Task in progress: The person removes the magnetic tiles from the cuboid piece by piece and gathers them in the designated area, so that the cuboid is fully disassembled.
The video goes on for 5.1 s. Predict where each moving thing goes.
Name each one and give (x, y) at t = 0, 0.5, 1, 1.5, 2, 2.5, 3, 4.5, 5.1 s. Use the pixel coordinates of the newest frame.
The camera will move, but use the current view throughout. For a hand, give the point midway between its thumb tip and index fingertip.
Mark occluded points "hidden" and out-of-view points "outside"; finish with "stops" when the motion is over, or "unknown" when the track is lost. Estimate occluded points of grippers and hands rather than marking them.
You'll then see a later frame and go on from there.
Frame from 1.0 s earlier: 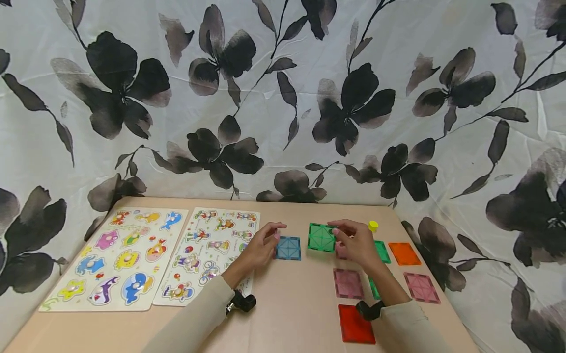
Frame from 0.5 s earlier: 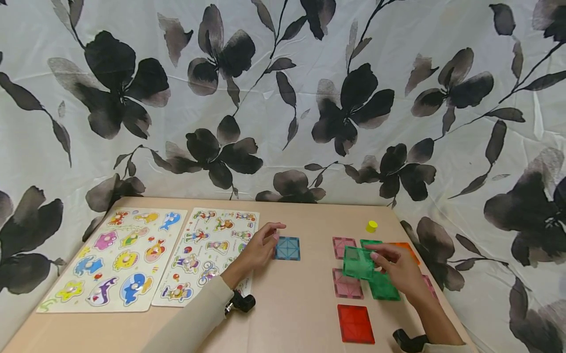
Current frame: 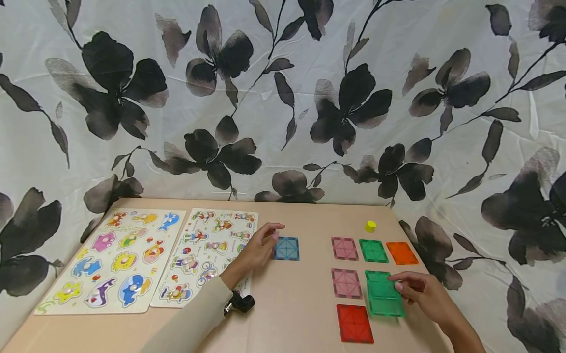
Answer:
green square magnetic tile: (386, 298) (393, 316) stops
blue square magnetic tile: (287, 248) (287, 248) (287, 248) (287, 248) (287, 248) (285, 248) (286, 248) (323, 255) (376, 274)
pink square magnetic tile: hidden hidden hidden hidden hidden (269, 243) (264, 245) (278, 257) (294, 284)
left hand: (279, 232) (279, 232) (279, 232) (278, 232) (276, 231) (272, 233) (262, 243) (273, 263) (291, 289)
right hand: (392, 284) (398, 304) (398, 299) (360, 272) (307, 250) (289, 250) (284, 251) (321, 259) (375, 278)

